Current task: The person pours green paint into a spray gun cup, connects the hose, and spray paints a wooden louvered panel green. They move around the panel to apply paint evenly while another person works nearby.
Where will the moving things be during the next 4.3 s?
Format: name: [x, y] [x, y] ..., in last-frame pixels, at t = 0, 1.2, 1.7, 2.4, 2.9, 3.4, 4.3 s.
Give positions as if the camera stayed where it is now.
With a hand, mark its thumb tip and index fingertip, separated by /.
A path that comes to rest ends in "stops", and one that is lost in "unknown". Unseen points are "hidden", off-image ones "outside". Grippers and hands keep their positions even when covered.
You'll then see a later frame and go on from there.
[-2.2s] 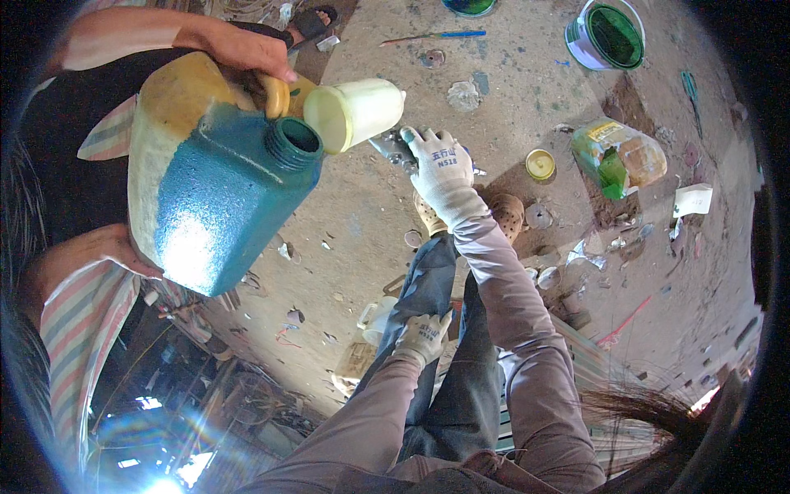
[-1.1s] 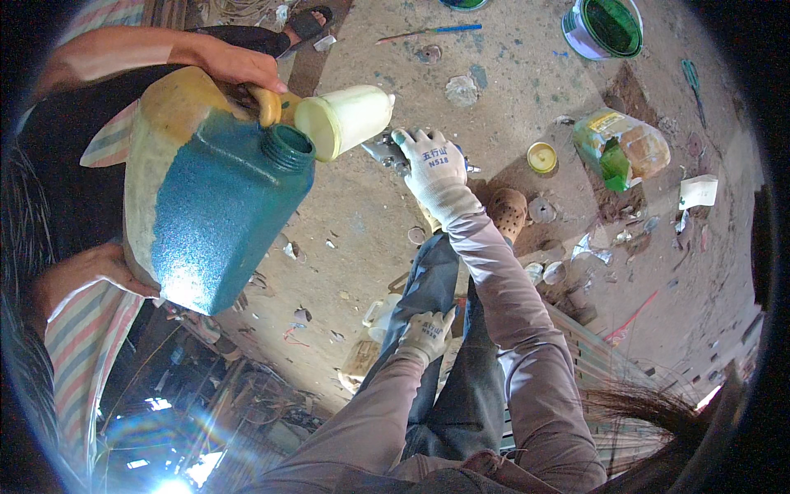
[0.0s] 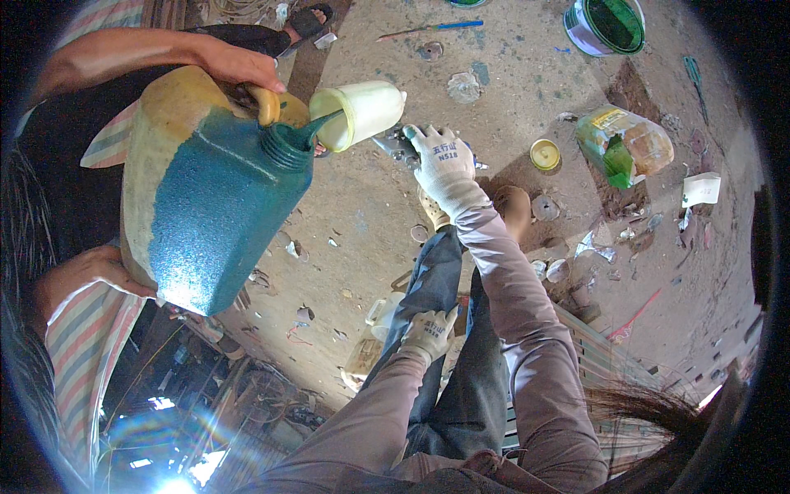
spray gun with white cup: [369, 123] [361, 122] [362, 120] [430, 105] [504, 147] [467, 160] [531, 190]
round pale yellow cup lid: [544, 154] [544, 154] [544, 154] [544, 154] [544, 154] [544, 154] [576, 218]
right hand: [419, 166]/[411, 133] [403, 157]/[400, 131] [401, 160]/[398, 137] [442, 149]/[445, 120] [498, 183]/[510, 158] [491, 207]/[519, 172] [562, 235]/[608, 183]

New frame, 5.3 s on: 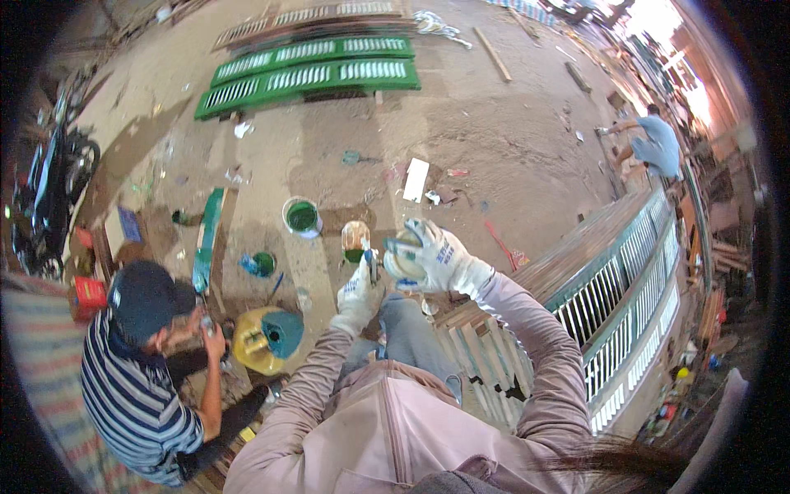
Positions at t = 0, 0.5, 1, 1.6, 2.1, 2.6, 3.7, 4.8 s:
spray gun with white cup: [394, 261] [449, 216] [504, 199] [526, 137] [558, 108] [569, 98] [616, 98] [676, 151]
round pale yellow cup lid: [411, 252] [477, 228] [526, 210] hidden hidden hidden hidden [682, 152]
left hand: [384, 277]/[367, 253] [434, 230]/[431, 202] [487, 206]/[496, 201] [510, 150]/[513, 146] [549, 112]/[550, 117] [559, 107]/[560, 104] [610, 102]/[611, 103] [671, 151]/[672, 154]
right hand: [403, 286]/[391, 241] [462, 224]/[470, 197] [515, 230]/[516, 201] [537, 135]/[545, 124] [568, 122]/[566, 105] [580, 91]/[584, 93] [623, 97]/[627, 100] [679, 151]/[681, 149]

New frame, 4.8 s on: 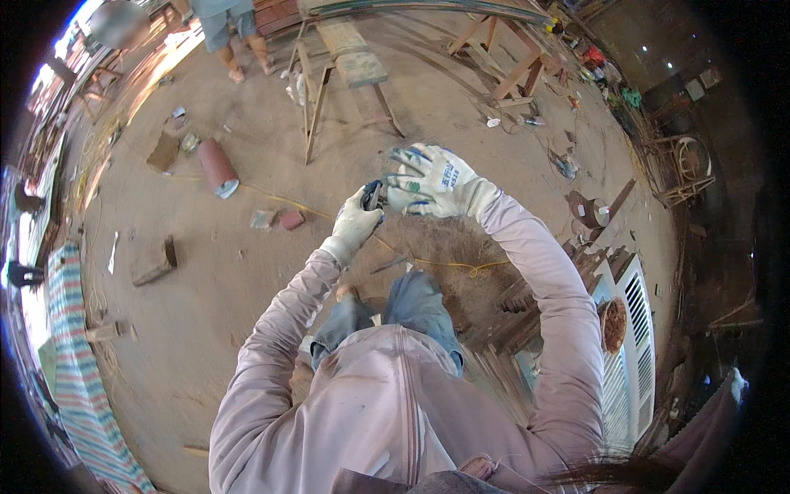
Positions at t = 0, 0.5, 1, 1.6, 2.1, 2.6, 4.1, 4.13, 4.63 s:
spray gun with white cup: [385, 194] [443, 93] [411, 34] [388, 48] [456, 49] [452, 52] [450, 44] [451, 45] [481, 61]
round pale yellow cup lid: [409, 180] hidden hidden [372, 44] [446, 50] [442, 52] [437, 39] [438, 40] [467, 55]
green and brown louvered panel: [426, 5] [426, 5] [426, 5] [406, 15] [397, 18] [395, 10] [436, 43] stops
left hand: [379, 212]/[376, 188] [433, 106]/[435, 97] [409, 52]/[400, 48] [407, 49]/[395, 52] [468, 45]/[461, 53] [464, 49]/[460, 56] [471, 46]/[462, 52] [473, 47]/[464, 53] [498, 64]/[490, 68]
right hand: [410, 209]/[391, 177] [454, 89]/[447, 74] [417, 13]/[413, 13] outside outside outside [479, 45]/[473, 45] [477, 46]/[472, 46] [487, 47]/[476, 41]

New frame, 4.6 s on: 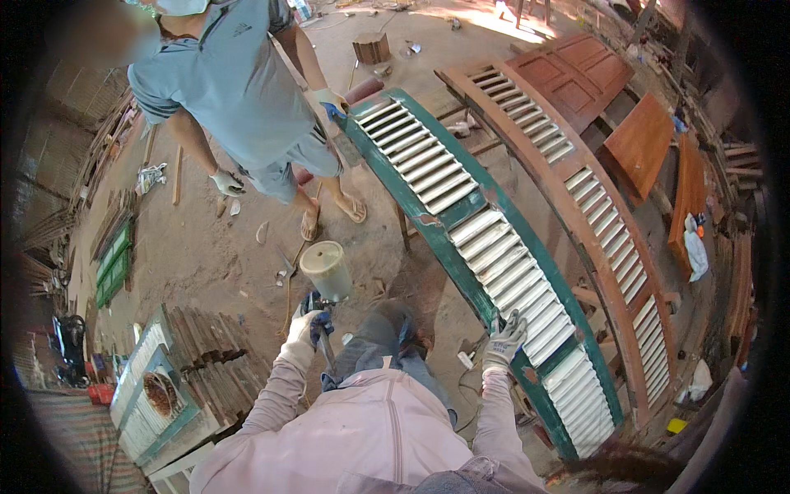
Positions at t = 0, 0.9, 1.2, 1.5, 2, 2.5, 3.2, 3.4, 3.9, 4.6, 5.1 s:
spray gun with white cup: [323, 284] [205, 271] [181, 252] [162, 184] [167, 125] [204, 68] [251, 39] [267, 45] [287, 76] [266, 36] hidden
round pale yellow cup lid: [321, 258] [199, 257] [173, 243] [154, 178] [163, 119] [203, 63] [254, 36] [272, 41] [295, 71] [269, 33] hidden
green and brown louvered panel: [488, 247] [496, 209] [496, 209] [496, 209] [496, 209] [496, 209] hidden hidden hidden hidden hidden
translucent beige air hose: hidden hidden hidden hidden [265, 56] [265, 56] [265, 56] [265, 56] [265, 56] [247, 54] [241, 27]
left hand: [322, 311]/[319, 299] [227, 297]/[223, 291] [202, 273]/[199, 272] [179, 201]/[177, 203] [177, 141]/[175, 143] [208, 79]/[207, 82] [251, 44]/[252, 47] [256, 50]/[255, 54] [255, 65]/[256, 64] [243, 42]/[245, 42] [232, 11]/[233, 11]
right hand: [492, 334]/[497, 313] [445, 327]/[472, 307] [389, 306]/[406, 293] [311, 242]/[327, 238] [277, 148]/[288, 147] [232, 79]/[238, 79] [245, 51]/[249, 51] [260, 55]/[261, 58] [282, 82]/[283, 84] [247, 44]/[251, 42] [235, 8]/[237, 7]

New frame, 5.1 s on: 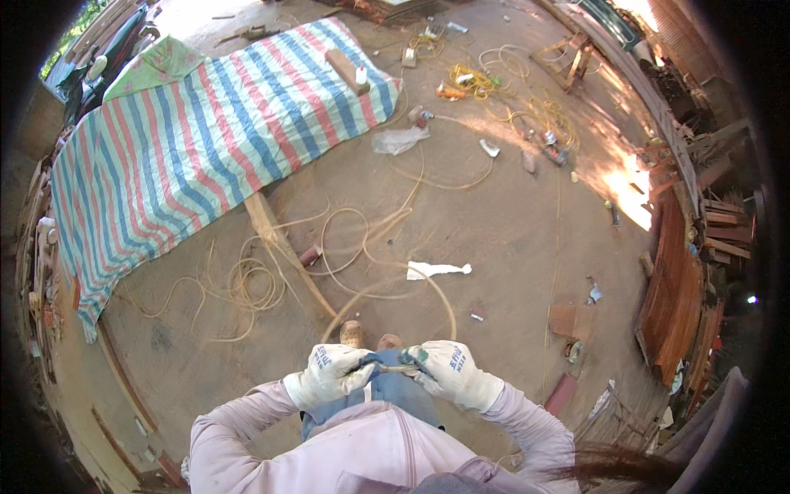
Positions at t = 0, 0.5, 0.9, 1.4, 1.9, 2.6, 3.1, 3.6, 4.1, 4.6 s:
translucent beige air hose: [389, 367] [420, 298] [475, 202] [540, 95] [569, 122] [567, 127] [587, 136] [590, 106] [596, 98] [554, 82]
left hand: [372, 370]/[376, 364] [412, 282]/[404, 287] [427, 133]/[416, 134] [396, 102]/[389, 104] [490, 71]/[486, 71] [581, 126]/[575, 123] [577, 100]/[567, 82] [589, 105]/[587, 101] [591, 97]/[590, 93] [524, 75]/[521, 72]
right hand: [410, 374]/[409, 354] [463, 288]/[455, 274] [560, 187]/[556, 188] [708, 142]/[708, 136] [623, 133]/[619, 118] [561, 91]/[558, 94] [568, 91]/[561, 92] [602, 105]/[596, 103] [601, 98]/[596, 101] [561, 80]/[558, 83]

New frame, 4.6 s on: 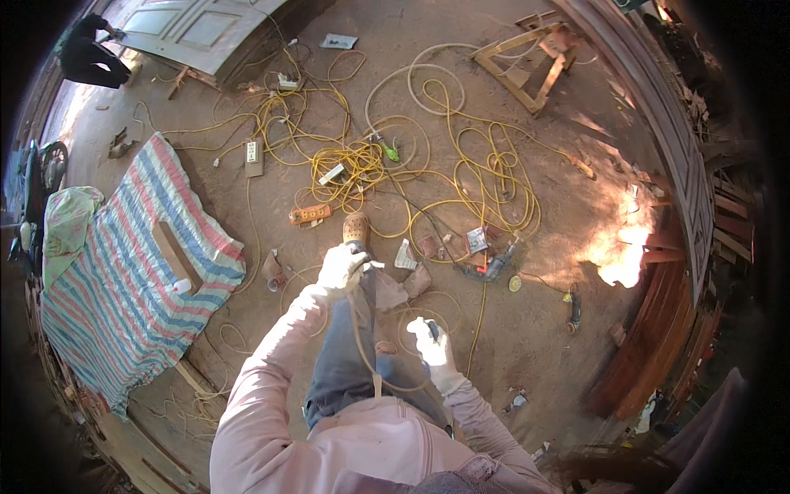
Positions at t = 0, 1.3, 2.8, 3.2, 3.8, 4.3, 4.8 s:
translucent beige air hose: [377, 370] [416, 328] stops
green air blow gun: [390, 151] [388, 176] [370, 204] [319, 129] [353, 147] [139, 350] [315, 493]
whitish air hose of blow gun: [420, 84] [358, 95] [378, 92] [356, 103] [398, 142] [377, 430] [415, 454]
left hand: [365, 271]/[363, 257] [360, 158]/[368, 155] [366, 192]/[363, 192] [301, 140]/[302, 142] [363, 181]/[354, 182] [289, 378]/[277, 351] outside
right hand: [421, 324]/[412, 328] [408, 191]/[427, 170] [380, 200]/[385, 194] [394, 152]/[404, 135] [381, 245]/[387, 249] [460, 468]/[469, 465] outside

